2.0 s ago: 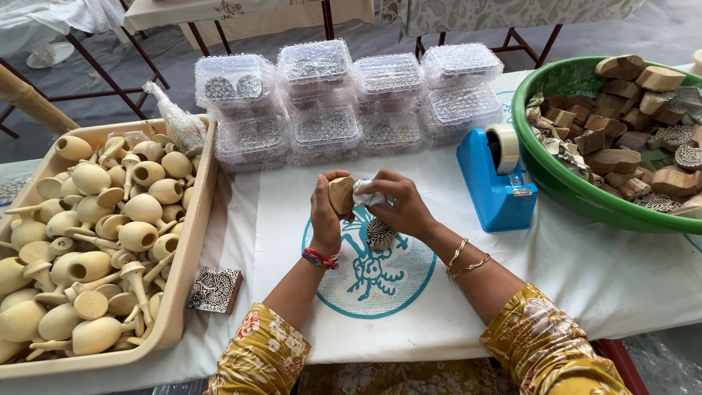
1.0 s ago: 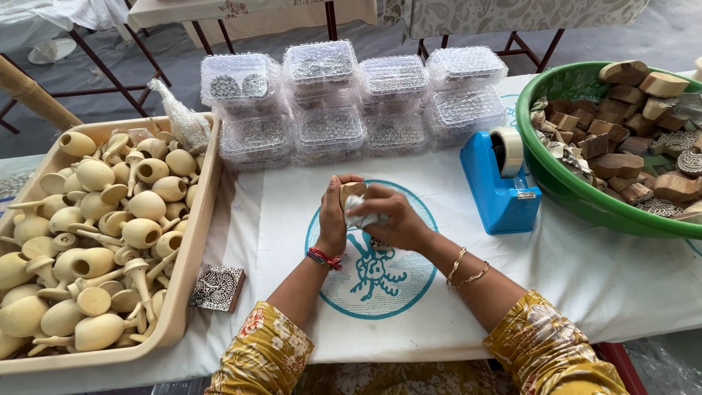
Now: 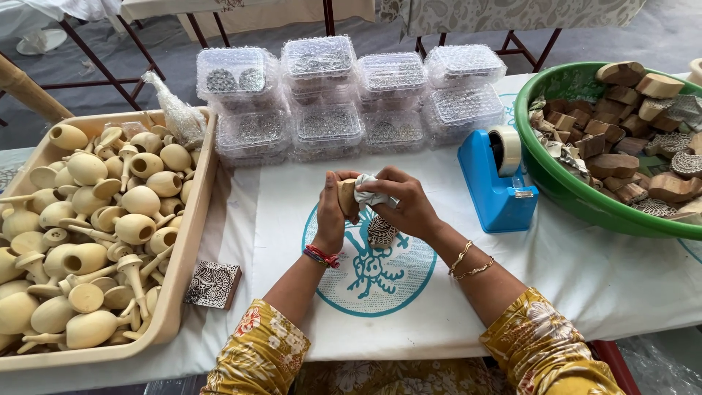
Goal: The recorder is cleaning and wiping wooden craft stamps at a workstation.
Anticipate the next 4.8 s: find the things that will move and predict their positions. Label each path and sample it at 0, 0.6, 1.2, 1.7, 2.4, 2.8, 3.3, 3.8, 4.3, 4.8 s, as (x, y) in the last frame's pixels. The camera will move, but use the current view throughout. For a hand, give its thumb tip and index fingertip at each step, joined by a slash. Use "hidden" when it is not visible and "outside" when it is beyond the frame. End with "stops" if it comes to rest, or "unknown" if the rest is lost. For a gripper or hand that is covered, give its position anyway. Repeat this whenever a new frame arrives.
small light-brown wooden stamp block: (348, 196) (350, 198) (348, 191) (364, 203) stops
white wiping cloth: (371, 192) (375, 189) (387, 178) (385, 181) (382, 185) (380, 189) (381, 185) stops
left hand: (326, 175)/(359, 180) (327, 178)/(360, 180) (368, 193)/(358, 172) (375, 212)/(373, 177) (377, 212)/(369, 169) (380, 215)/(360, 162) stops
right hand: (369, 207)/(357, 192) (371, 205)/(363, 189) (380, 192)/(374, 169) (380, 192)/(377, 174) (377, 195)/(374, 180) (375, 199)/(371, 184) (373, 194)/(372, 183) (375, 186)/(374, 177) (374, 191)/(373, 178) (375, 185)/(374, 177)

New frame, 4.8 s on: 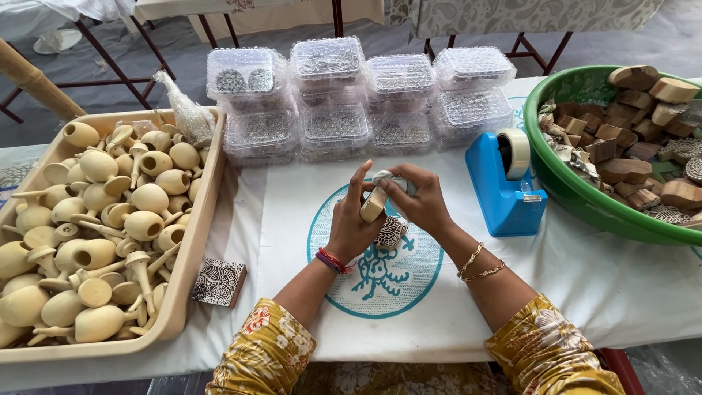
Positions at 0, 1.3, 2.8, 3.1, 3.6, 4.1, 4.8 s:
white wiping cloth: (391, 182) (374, 188) (372, 188) (386, 174) (380, 185) (374, 190) (383, 178)
left hand: (384, 213)/(366, 161) (379, 199)/(375, 182) (381, 201)/(376, 183) (388, 200)/(380, 179) (382, 202)/(378, 190) (377, 203)/(375, 187) (382, 202)/(376, 183)
right hand: (382, 185)/(381, 177) (374, 196)/(372, 178) (372, 201)/(369, 181) (382, 180)/(382, 168) (374, 195)/(370, 177) (369, 204)/(364, 184) (377, 187)/(375, 169)

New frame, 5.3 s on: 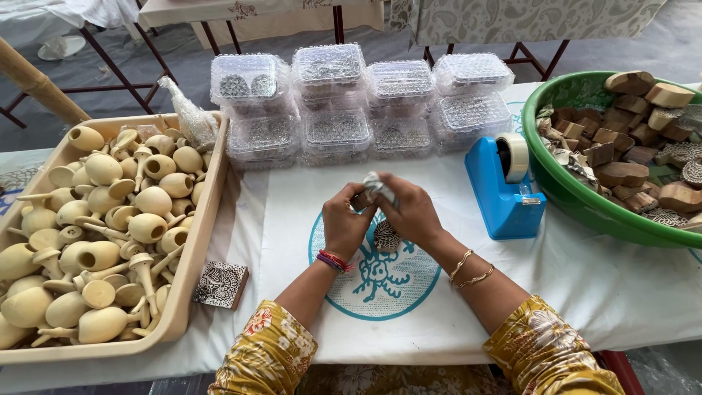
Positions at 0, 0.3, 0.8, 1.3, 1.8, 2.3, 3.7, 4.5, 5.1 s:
white wiping cloth: (378, 188) (379, 187) (388, 191) (374, 197) (377, 189) (378, 188) (390, 190) stops
right hand: (373, 195)/(372, 174) (373, 192)/(373, 175) (386, 178)/(376, 181) (373, 198)/(372, 180) (374, 190)/(372, 176) (377, 192)/(375, 174) (387, 182)/(379, 172) stops

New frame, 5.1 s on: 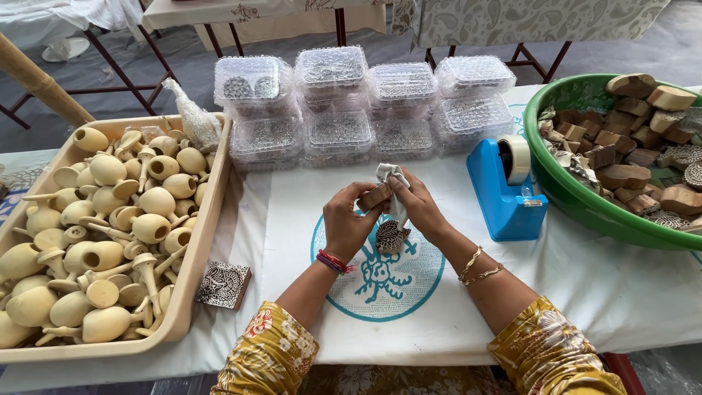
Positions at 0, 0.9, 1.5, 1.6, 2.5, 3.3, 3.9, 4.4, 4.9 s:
small light-brown wooden stamp block: (374, 196) (365, 202) (362, 199) (364, 199) (357, 195) (357, 201) (358, 202) (362, 204) (355, 198)
white wiping cloth: (393, 185) (378, 192) (375, 189) (378, 187) (377, 188) (370, 200) (374, 195) (381, 192) (374, 205)
left hand: (384, 202)/(375, 187) (378, 202)/(373, 182) (377, 200)/(371, 174) (377, 200)/(373, 174) (337, 180)/(361, 171) (341, 183)/(366, 182) (341, 181)/(366, 184) (343, 183)/(367, 185) (332, 181)/(358, 180)
right hand: (391, 180)/(382, 174) (377, 193)/(372, 177) (379, 198)/(372, 179) (381, 194)/(373, 177) (376, 202)/(374, 181) (365, 216)/(366, 196) (369, 209)/(370, 191) (376, 207)/(374, 189) (371, 221)/(368, 207)

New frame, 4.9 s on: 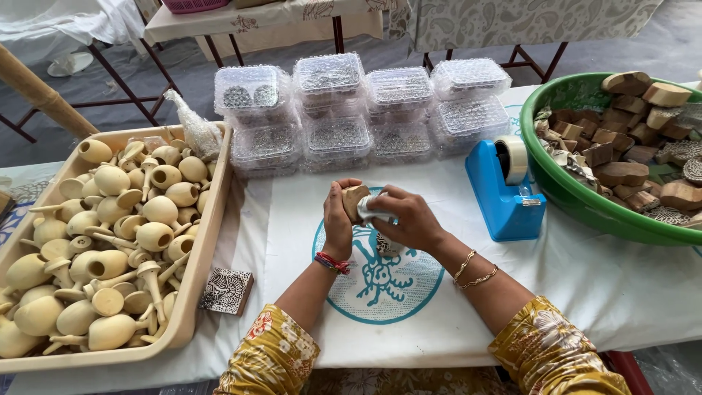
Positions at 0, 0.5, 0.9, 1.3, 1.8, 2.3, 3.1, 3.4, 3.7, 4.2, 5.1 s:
small light-brown wooden stamp block: (354, 201) (358, 200) (364, 206) (359, 201) (365, 212) (359, 205) (361, 209) (369, 212) (363, 212) (357, 201) (353, 201)
white wiping cloth: (373, 207) (369, 214) (382, 193) (372, 213) (377, 199) (381, 210) (369, 208) (384, 192) (378, 200) (365, 222) (364, 222)
left hand: (331, 185)/(358, 183) (336, 184)/(362, 183) (343, 184)/(369, 187) (340, 184)/(365, 186) (351, 189)/(377, 194) (335, 184)/(363, 186) (342, 188)/(377, 194) (346, 191)/(377, 202) (343, 191)/(378, 197) (326, 185)/(368, 189) (322, 186)/(359, 186)
right hand: (371, 224)/(368, 210) (370, 231)/(360, 220) (379, 209)/(373, 198) (372, 230)/(363, 224) (373, 214)/(369, 202) (381, 228)/(378, 222) (363, 228)/(357, 210) (378, 205)/(373, 188) (373, 213)/(368, 199) (362, 234)/(356, 226) (358, 233)/(359, 224)

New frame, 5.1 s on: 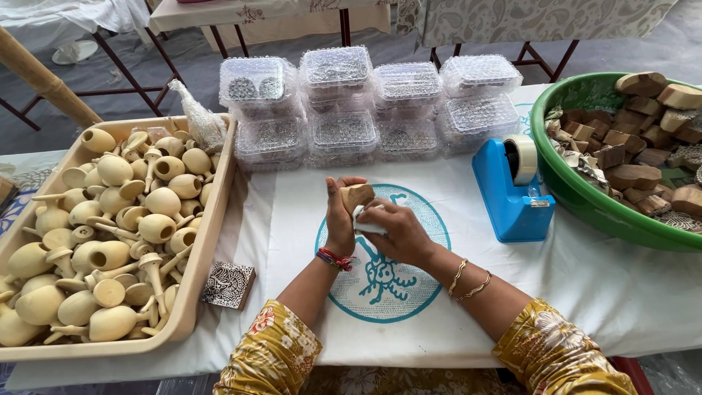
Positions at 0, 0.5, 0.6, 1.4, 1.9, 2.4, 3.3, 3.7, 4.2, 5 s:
small light-brown wooden stamp block: (356, 199) (363, 203) (358, 200) (370, 196) (368, 203) (367, 205) (370, 208) (360, 195) (358, 192) (372, 206)
white wiping cloth: (367, 221) (388, 192) (386, 195) (398, 181) (387, 190) (385, 193) (384, 194) (382, 195) (383, 194) (389, 189)
left hand: (326, 183)/(362, 183) (345, 182)/(373, 186) (337, 182)/(365, 182) (386, 201)/(380, 179) (385, 205)/(381, 178) (384, 207)/(381, 180) (383, 212)/(382, 190) (372, 201)/(371, 174) (373, 197)/(369, 172) (385, 209)/(382, 188)
right hand: (361, 231)/(362, 222) (383, 200)/(385, 188) (378, 203)/(382, 193) (392, 188)/(392, 177) (383, 200)/(382, 190) (382, 204)/(375, 189) (381, 206)/(371, 191) (378, 209)/(368, 195) (378, 208)/(369, 193) (386, 201)/(375, 186)

